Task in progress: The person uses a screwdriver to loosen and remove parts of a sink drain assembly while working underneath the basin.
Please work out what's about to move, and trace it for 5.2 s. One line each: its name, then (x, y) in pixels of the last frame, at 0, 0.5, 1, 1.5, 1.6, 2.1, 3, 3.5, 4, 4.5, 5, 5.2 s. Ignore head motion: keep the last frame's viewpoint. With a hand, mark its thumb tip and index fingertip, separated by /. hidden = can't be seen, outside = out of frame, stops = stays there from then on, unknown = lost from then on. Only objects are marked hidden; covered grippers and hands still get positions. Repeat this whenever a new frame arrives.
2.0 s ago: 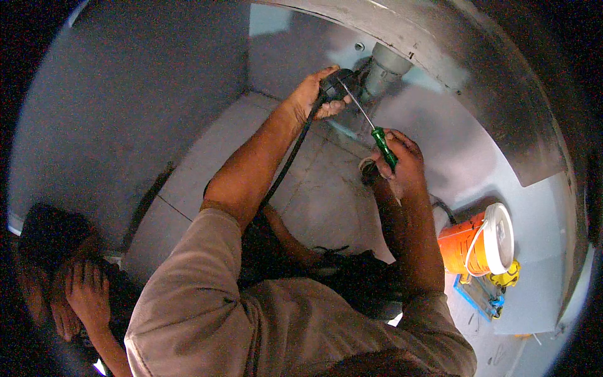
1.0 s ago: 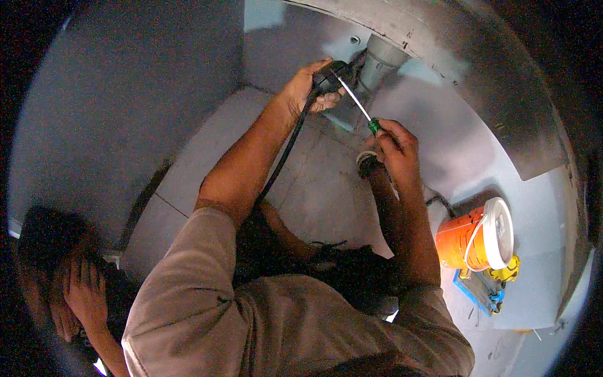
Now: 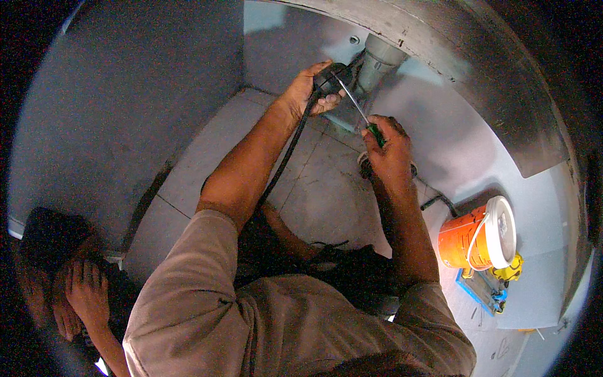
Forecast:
green-handled screwdriver: (367, 123) (369, 121) (366, 91) (369, 123) (370, 120) (358, 117) (368, 117) (367, 117) (373, 89) (372, 88) (368, 84) (376, 96)
black flexible hose: (295, 139) (296, 140) (306, 143) (300, 137) (298, 136) (296, 134) (297, 133) (296, 134) (303, 124) (305, 120) (305, 130) (309, 129)
right hand: (370, 130)/(375, 119) (368, 127)/(373, 115) (350, 88)/(357, 84) (357, 119)/(365, 104) (360, 123)/(368, 104) (357, 124)/(359, 106) (376, 131)/(375, 115) (376, 131)/(378, 115) (346, 88)/(348, 88) (345, 88)/(348, 89) (346, 91)/(348, 93) (349, 94)/(352, 95)

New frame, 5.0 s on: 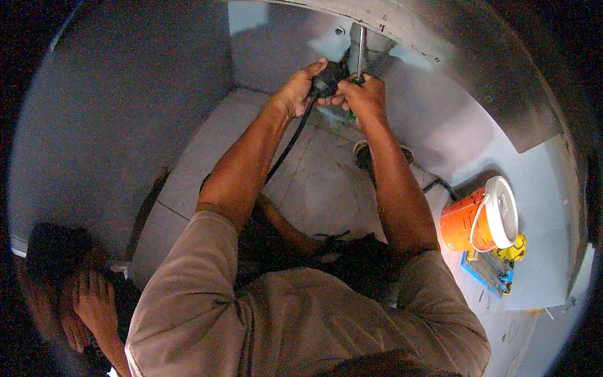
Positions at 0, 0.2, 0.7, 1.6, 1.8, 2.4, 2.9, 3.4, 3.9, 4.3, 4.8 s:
green-handled screwdriver: (360, 75) (369, 87) (352, 87) (360, 119) (360, 128) (350, 141) (327, 170) (294, 194) (293, 152) (294, 198) (299, 185)
black plastic hose weight half: (324, 80) (325, 80) (333, 81) (304, 97) (298, 112) (265, 136) (273, 152) (245, 167) (250, 166) (242, 173) (249, 184)
black plastic hose weight half: (335, 77) (337, 78) (344, 84) (341, 108) (341, 118) (329, 151) (315, 175) (292, 200) (279, 196) (290, 201) (281, 185)
black flexible hose: (301, 125) (306, 124) (319, 136) (330, 106) stops
left hand: (323, 60)/(336, 78) (323, 60)/(338, 77) (331, 79)/(333, 73) (296, 80)/(314, 84) (299, 103)/(308, 104) (252, 127)/(270, 122) (265, 148)/(283, 128) (237, 167)/(259, 147) (245, 162)/(257, 153) (239, 168)/(242, 166) (256, 179)/(251, 167)
right hand: (339, 83)/(341, 85) (343, 86)/(345, 87) (323, 91)/(343, 86) (354, 107)/(337, 101) (356, 117)/(336, 110) (339, 143)/(322, 145) (314, 168)/(311, 171) (286, 206)/(295, 192) (272, 163)/(270, 159) (284, 209)/(292, 190) (289, 184)/(286, 173)

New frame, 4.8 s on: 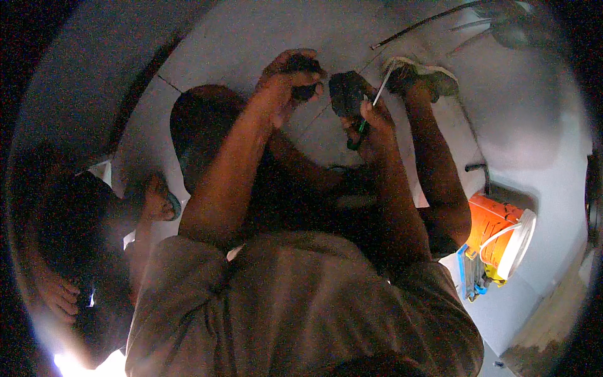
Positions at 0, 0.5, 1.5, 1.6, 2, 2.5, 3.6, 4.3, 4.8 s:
green-handled screwdriver: (373, 105) (379, 100) (378, 93) (384, 92) (369, 103) (383, 168) (382, 173) (379, 157) (377, 141)
black plastic hose weight half: (301, 75) (318, 89) (313, 102) (313, 103) hidden hidden hidden (313, 103) (313, 103)
black plastic hose weight half: (347, 92) (345, 86) (338, 74) (344, 75) (327, 73) (326, 85) (340, 103) (340, 98) (329, 91)
left hand: (316, 73)/(312, 53) (337, 93)/(333, 67) (324, 89)/(319, 79) (316, 74)/(311, 63) (306, 53)/(321, 27) (294, 63)/(359, 50) (323, 73)/(372, 70) (334, 67)/(360, 58) (333, 71)/(344, 83)
right hand: (363, 98)/(358, 80) (344, 110)/(352, 76) (352, 87)/(354, 64) (347, 94)/(359, 66) (363, 130)/(373, 89) (394, 194)/(393, 166) (403, 203)/(386, 172) (381, 183)/(389, 155) (379, 161)/(385, 138)

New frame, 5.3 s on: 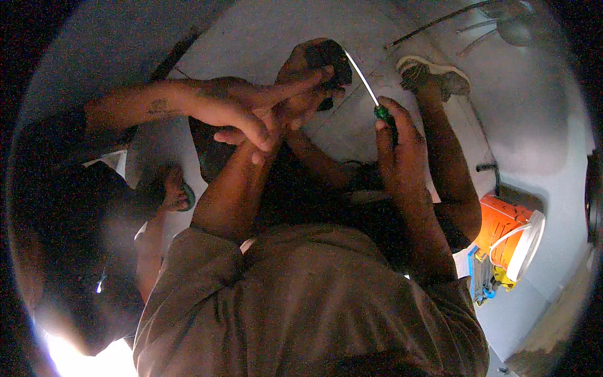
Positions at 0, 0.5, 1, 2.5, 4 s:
green-handled screwdriver: (377, 105) (383, 99) (400, 84) (367, 112) (356, 101)
black plastic hose weight half: (331, 64) (329, 66) (331, 64) (290, 67) (293, 55)
left hand: (324, 68)/(329, 64) (330, 68)/(331, 51) (331, 69)/(335, 53) (290, 59)/(298, 61) (276, 90)/(297, 75)
right hand: (380, 121)/(382, 99) (381, 112)/(388, 90) (387, 112)/(391, 88) (362, 125)/(369, 116) (374, 120)/(369, 99)

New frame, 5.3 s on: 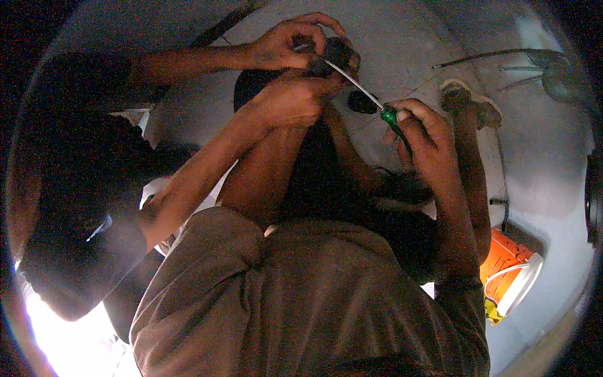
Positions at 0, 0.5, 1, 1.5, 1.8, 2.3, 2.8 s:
green-handled screwdriver: (379, 106) (386, 100) (383, 102) (386, 112) (384, 119) (393, 121) (381, 121)
black plastic hose weight half: (333, 57) (335, 58) (336, 59) (340, 68) stops
left hand: (307, 88)/(325, 81) (320, 103)/(335, 94) (324, 84)/(345, 54) (331, 48)/(348, 51) (333, 52)/(357, 55) (337, 53)/(367, 60) (330, 53)/(368, 55)
right hand: (400, 123)/(398, 103) (400, 116)/(402, 102) (396, 117)/(396, 102) (400, 134)/(401, 121) (407, 134)/(404, 115) (412, 143)/(397, 123) (395, 148)/(394, 124)

